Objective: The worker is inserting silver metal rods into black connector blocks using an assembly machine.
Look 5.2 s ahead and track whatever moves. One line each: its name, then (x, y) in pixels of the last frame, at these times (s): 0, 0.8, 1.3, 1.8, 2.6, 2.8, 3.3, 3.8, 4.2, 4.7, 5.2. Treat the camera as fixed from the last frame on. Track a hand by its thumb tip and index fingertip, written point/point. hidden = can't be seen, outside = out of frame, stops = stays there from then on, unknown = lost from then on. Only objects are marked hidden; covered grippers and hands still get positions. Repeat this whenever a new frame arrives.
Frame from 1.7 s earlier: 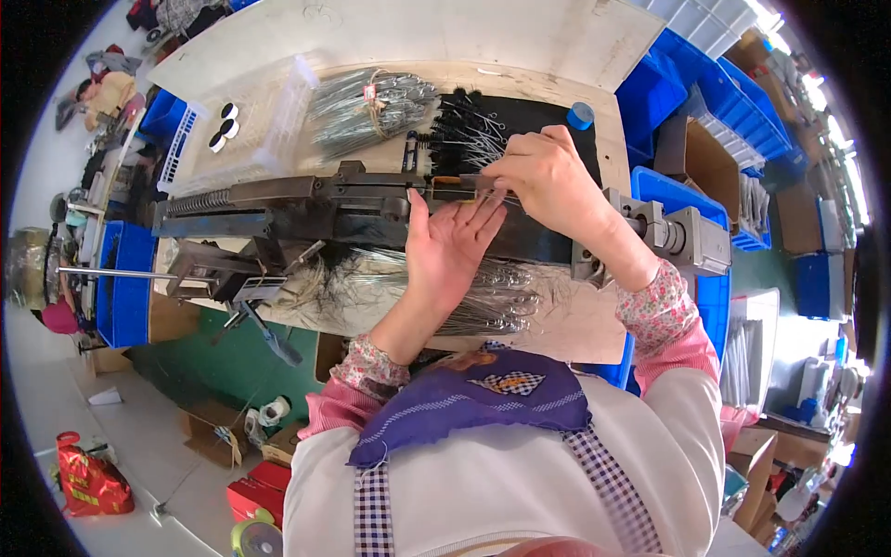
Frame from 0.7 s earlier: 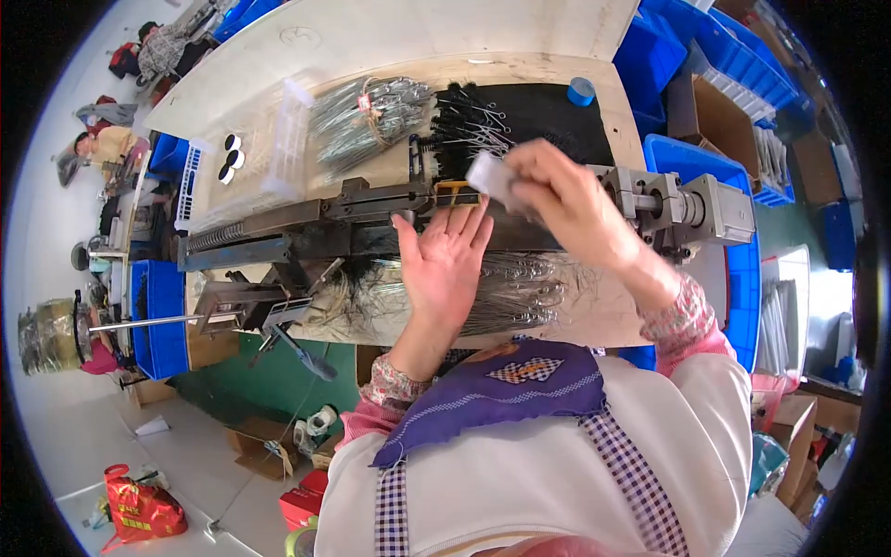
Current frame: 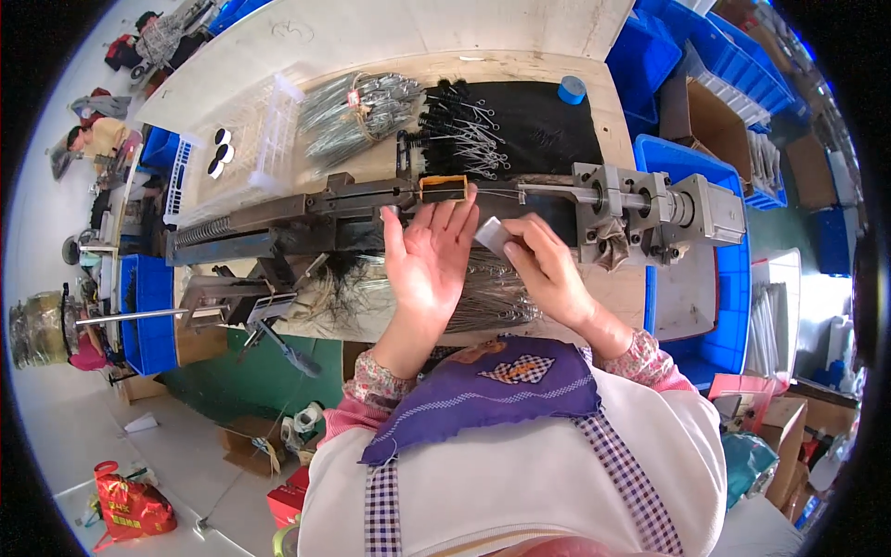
flat gray metal plate: (494, 237) (440, 185) (446, 183) (443, 180) (445, 177) (450, 177) (449, 160) (497, 247) (519, 291) (542, 286) (582, 277)
yellow rectangular bristle holder: (444, 188) (442, 194) (440, 191) (442, 191) (441, 189) (441, 190) (441, 190) (438, 200) (486, 230) stops
blue-handled lever: (299, 361) (299, 361) (299, 361) (299, 361) (299, 361) (299, 361) (299, 361) (299, 361) (299, 361) (263, 390) (284, 388)
looped wire brush stem: hidden hidden hidden hidden hidden hidden hidden hidden hidden (555, 295) (538, 266)
left hand: (379, 205)/(448, 190) (387, 213)/(448, 185) (382, 207)/(450, 184) (382, 207)/(448, 181) (384, 206)/(448, 186) (384, 204)/(447, 179) (383, 208)/(443, 183) (389, 197)/(437, 190) (476, 244)/(492, 233) (272, 388)/(237, 387) (510, 306)/(502, 226)
right hand: (505, 245)/(500, 226) (465, 178)/(458, 173) (472, 177)/(468, 171) (463, 172)/(459, 168) (472, 173)/(466, 169) (473, 175)/(467, 169) (475, 166)/(471, 155) (477, 205)/(473, 191) (525, 306)/(536, 288) (562, 310)/(571, 307) (581, 263)/(583, 252)

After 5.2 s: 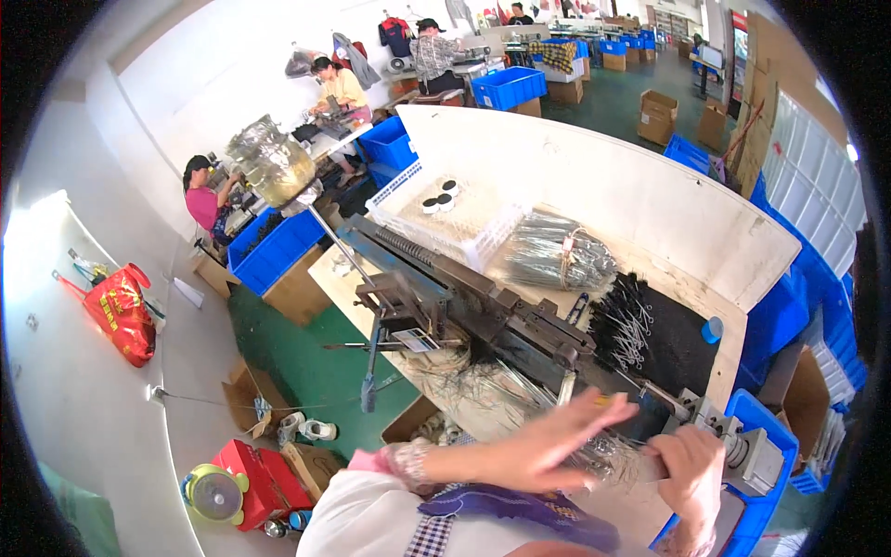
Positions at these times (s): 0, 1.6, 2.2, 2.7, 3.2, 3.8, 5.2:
flat gray metal plate: (649, 465) hidden (583, 345) (581, 349) (603, 406) (618, 404) hidden
yellow rectangular bristle holder: (604, 401) (604, 401) (604, 401) (604, 401) (598, 401) (611, 409) (599, 354)
blue-handled lever: (369, 393) (369, 393) (369, 393) (369, 393) (356, 392) (391, 393) (391, 393)
looped wire brush stem: (626, 443) (623, 406) (577, 343) (571, 348) (610, 365) stops
tuft of black bristles: hidden hidden hidden hidden hidden (457, 343) (601, 358)
left hand: (598, 456)/(634, 399) (624, 400)/(615, 408) (531, 371)/(546, 398) (562, 382)/(565, 383) (350, 374)/(339, 370) (450, 338)/(460, 348) (604, 359)/(608, 375)
right hand: (654, 456)/(661, 447) (636, 392)/(645, 375) (593, 352)/(588, 343) (591, 358)/(586, 352) (609, 415)/(614, 390) (619, 410)/(627, 400) (612, 357)/(608, 348)

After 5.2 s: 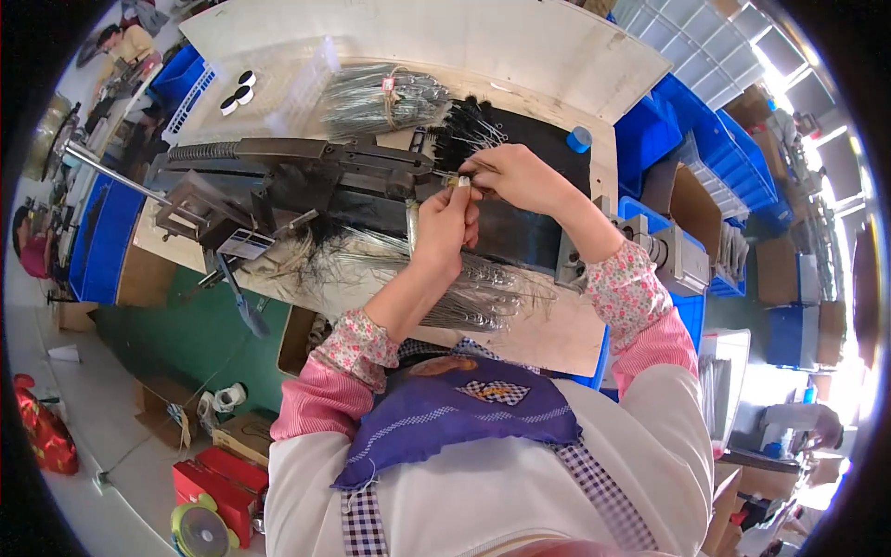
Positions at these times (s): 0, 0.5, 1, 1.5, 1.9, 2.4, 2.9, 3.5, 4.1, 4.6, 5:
flat gray metal plate: hidden hidden (475, 157) (464, 168) (475, 158) (466, 172) (451, 183) (462, 169) (472, 162) (480, 262) (482, 319)
yellow rectangular bristle holder: (457, 180) (466, 179) (460, 179) (464, 181) (460, 179) (457, 180) (454, 173) (455, 176) (455, 176) (454, 182) (480, 219)
left hand: (465, 182)/(476, 197) (432, 165)/(492, 178) (398, 173)/(467, 174) (408, 174)/(467, 174) (402, 176)/(464, 174) (403, 172)/(462, 174) (397, 175)/(454, 177) (399, 171)/(456, 173) (401, 175)/(452, 179) (427, 170)/(456, 177) (453, 245)/(481, 237)
right hand: (474, 178)/(466, 171) (482, 155)/(478, 142) (492, 163)/(482, 154) (484, 172)/(476, 162) (489, 167)/(482, 154) (487, 177)/(478, 168) (474, 183)/(466, 168) (479, 169)/(471, 156) (487, 176)/(489, 160) (488, 212)/(489, 196) (503, 322)/(495, 312)

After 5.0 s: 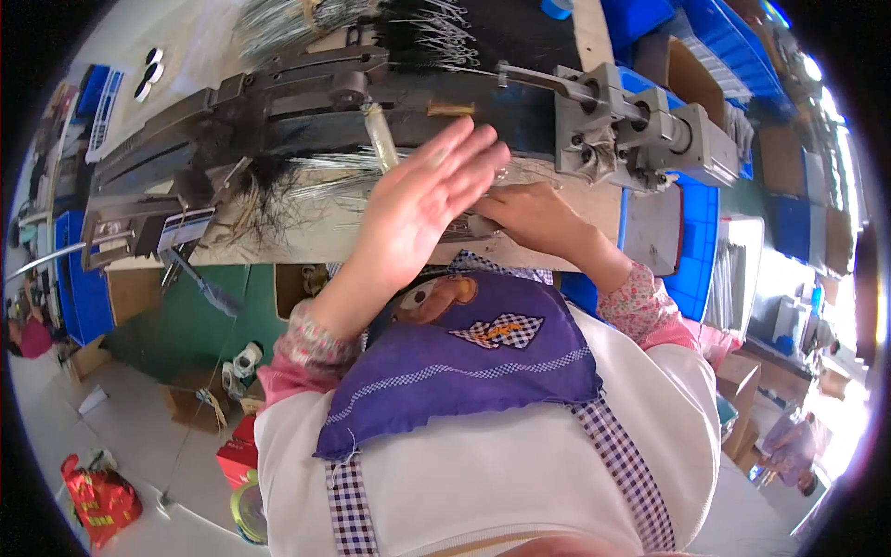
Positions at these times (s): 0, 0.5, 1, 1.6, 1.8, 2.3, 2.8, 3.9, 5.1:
flat gray metal plate: (477, 223) (643, 161) (548, 126) (459, 85) (458, 74) (464, 60) (386, 57) (501, 145) (434, 20)
yellow rectangular bristle holder: (450, 109) (450, 109) (450, 109) (450, 109) (450, 109) (450, 109) (450, 109) (486, 152) (419, 62)
blue-handled lever: (220, 299) (178, 332) (212, 306) stops
pale clamp handle: (380, 139) (380, 139) (380, 139) (320, 99) (271, 147) (271, 147) (270, 140) (369, 139) (369, 139)
looped wire brush stem: (468, 70) (468, 70) (468, 70) (450, 58) (449, 46) hidden hidden hidden hidden
looped wire brush stem: hidden (601, 176) (461, 156) (330, 108) (217, 206) (452, 65) (372, 60) (466, 67) (466, 67)
tuft of black bristles: (415, 65) hidden hidden (416, 58) (419, 45) hidden hidden hidden hidden
tuft of black bristles: hidden hidden hidden hidden hidden hidden hidden (224, 182) (412, 60)
left hand: (417, 150)/(454, 131) (191, 326)/(157, 339) (443, 213)/(435, 166) (270, 127)/(282, 127) (240, 213)/(263, 201) (436, 79)/(427, 83) (281, 121)/(310, 128) (241, 183)/(265, 178) (383, 56)/(453, 60)
right hand: (503, 223)/(491, 213) (607, 162)/(611, 150) (492, 118)/(482, 108) (489, 91)/(474, 72) (485, 74)/(475, 58) (472, 77)/(477, 61) (390, 66)/(388, 51) (503, 146)/(511, 136) (428, 46)/(420, 48)

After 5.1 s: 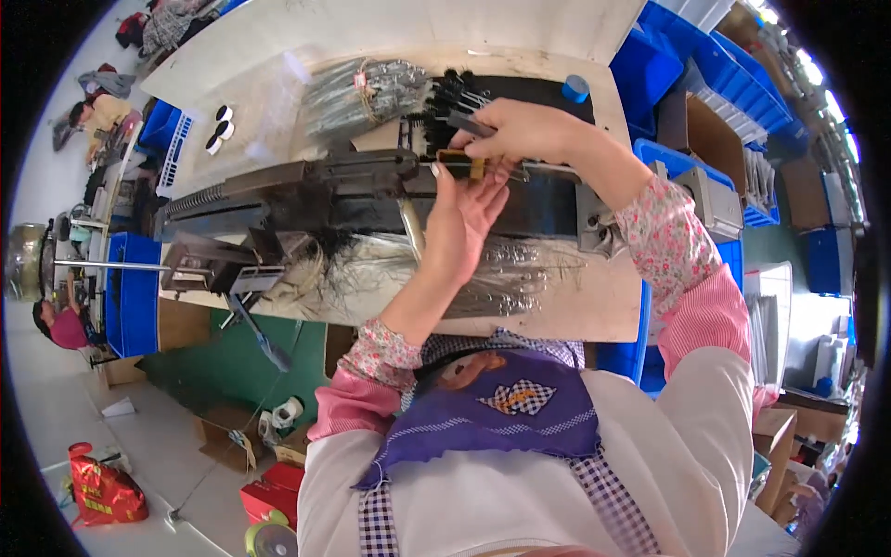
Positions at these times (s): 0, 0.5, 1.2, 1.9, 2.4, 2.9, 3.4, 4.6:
flat gray metal plate: (471, 125) (457, 152) (445, 177) (475, 119) (488, 222) (494, 288) (672, 208) (495, 199)
yellow rectangular bristle holder: (461, 164) (453, 169) (448, 162) (449, 164) (447, 170) (490, 195) (490, 195) hidden
blue-handled lever: (274, 352) (274, 352) (274, 352) (274, 352) (274, 352) (274, 352) (232, 365) (277, 352)
looped wire brush stem: (510, 167) (510, 167) (510, 167) (510, 167) (510, 167) (510, 167) (510, 167) (475, 179)
looped wire brush stem: hidden hidden hidden hidden hidden hidden (592, 223) (283, 241)
left hand: (431, 159)/(488, 160) (400, 176)/(459, 162) (393, 171)/(454, 160) (389, 178)/(450, 166) (389, 167)/(446, 168) (450, 238)/(474, 216) (244, 357)/(206, 360) (314, 270)/(325, 260)
right hand: (467, 150)/(461, 150) (484, 153)/(473, 145) (483, 167)/(470, 162) (497, 134)/(491, 119) (487, 174)/(481, 162) (512, 285)/(509, 275) (634, 198)/(630, 192) (516, 190)/(510, 179)

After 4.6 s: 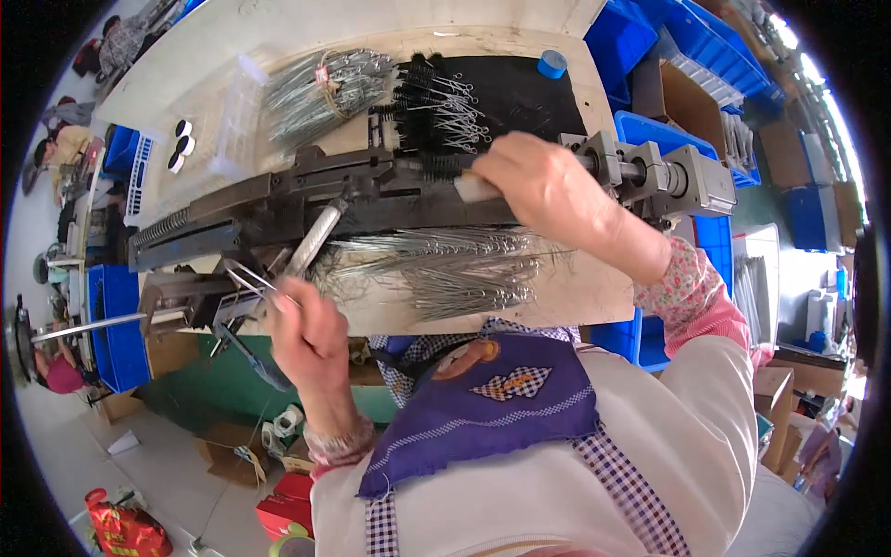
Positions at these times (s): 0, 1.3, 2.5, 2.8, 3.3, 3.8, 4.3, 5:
flat gray metal plate: (476, 188) (412, 157) (624, 172) (550, 138) (451, 108) (422, 137) (428, 153) hidden
yellow rectangular bristle holder: hidden hidden (585, 195) (436, 143) (440, 153) (425, 161) (420, 161) (410, 159)
pale clamp handle: (315, 240) (344, 224) (388, 231) (388, 231) (388, 231) hidden hidden hidden
looped wire brush stem: (251, 278) (403, 161) (424, 175) (424, 175) (424, 175) (424, 175) hidden hidden
tuft of black bristles: hidden hidden (481, 165) (430, 156) (432, 152) (426, 159) (419, 159) hidden
left hand: (291, 292)/(301, 280) (350, 200)/(391, 194) (484, 165)/(494, 187) (432, 157)/(453, 174) (417, 149)/(466, 148) (364, 175)/(435, 150) (356, 169)/(426, 148) (356, 159)/(419, 153)
right hand: (498, 176)/(490, 165) (415, 162)/(416, 150) (596, 173)/(592, 158) (472, 130)/(451, 122) (445, 131)/(437, 128) (452, 147)/(433, 136) (456, 146)/(446, 140) (452, 171)/(450, 157)

